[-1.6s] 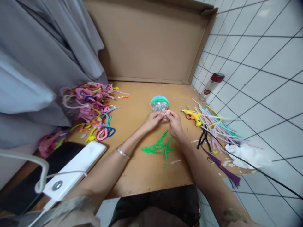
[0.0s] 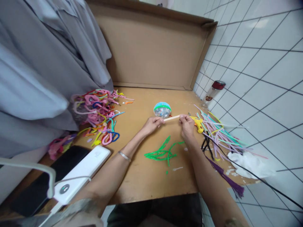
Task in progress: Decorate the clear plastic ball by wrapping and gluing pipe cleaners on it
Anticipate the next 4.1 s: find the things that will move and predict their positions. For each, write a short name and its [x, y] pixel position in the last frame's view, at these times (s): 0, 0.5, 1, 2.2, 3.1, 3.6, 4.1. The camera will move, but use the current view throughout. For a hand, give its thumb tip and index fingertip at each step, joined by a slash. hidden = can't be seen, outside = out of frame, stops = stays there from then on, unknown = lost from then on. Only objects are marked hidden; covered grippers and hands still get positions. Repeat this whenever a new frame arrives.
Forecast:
pale peach pipe cleaner: [172, 118] [166, 115] [164, 115] [162, 107] stops
left hand: [164, 120]/[164, 124] [156, 114]/[153, 118] [153, 113]/[149, 117] [153, 107]/[152, 112] stops
right hand: [180, 115]/[180, 118] [178, 116]/[179, 119] [177, 115]/[178, 117] [174, 109]/[174, 111] [172, 111]/[171, 112] [170, 111]/[169, 112] [168, 110]/[170, 112]

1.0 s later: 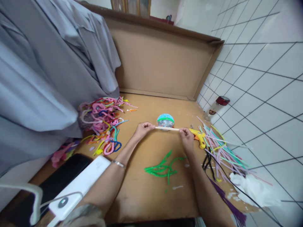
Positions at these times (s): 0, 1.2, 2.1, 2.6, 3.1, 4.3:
pale peach pipe cleaner: [167, 129] [165, 119] stops
left hand: [157, 126]/[152, 129] [156, 120]/[155, 123] [156, 120]/[154, 124] [155, 120]/[153, 124] [155, 120]/[153, 124] [158, 121]/[157, 123]
right hand: [180, 130]/[180, 131] [178, 122]/[177, 124] [175, 124]/[174, 124] stops

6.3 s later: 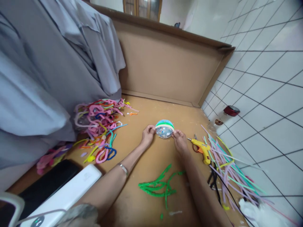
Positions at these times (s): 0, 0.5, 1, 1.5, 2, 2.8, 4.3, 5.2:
left hand: [155, 127]/[155, 130] [155, 127]/[154, 130] [155, 128]/[153, 130] [154, 128]/[153, 131] [154, 128]/[153, 131] [154, 128]/[153, 131] [153, 129]/[154, 127] [154, 125]/[153, 123]

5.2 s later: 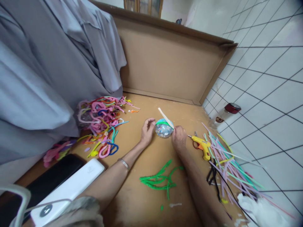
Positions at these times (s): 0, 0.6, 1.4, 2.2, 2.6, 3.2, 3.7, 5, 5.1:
pale peach pipe cleaner: [166, 118] [162, 123] [166, 122] stops
left hand: [154, 122]/[154, 120] [152, 118]/[154, 119] [155, 118]/[151, 120] [158, 121]/[157, 120] [157, 121]/[157, 120] [156, 123]/[157, 122] [156, 124]/[157, 125] stops
right hand: [174, 130]/[171, 130] [175, 130]/[171, 130] [180, 126]/[176, 124] [179, 127]/[174, 126] [180, 128]/[175, 127] [179, 129]/[174, 128] [178, 130]/[173, 129] [174, 130]/[174, 131] [174, 129]/[174, 131]

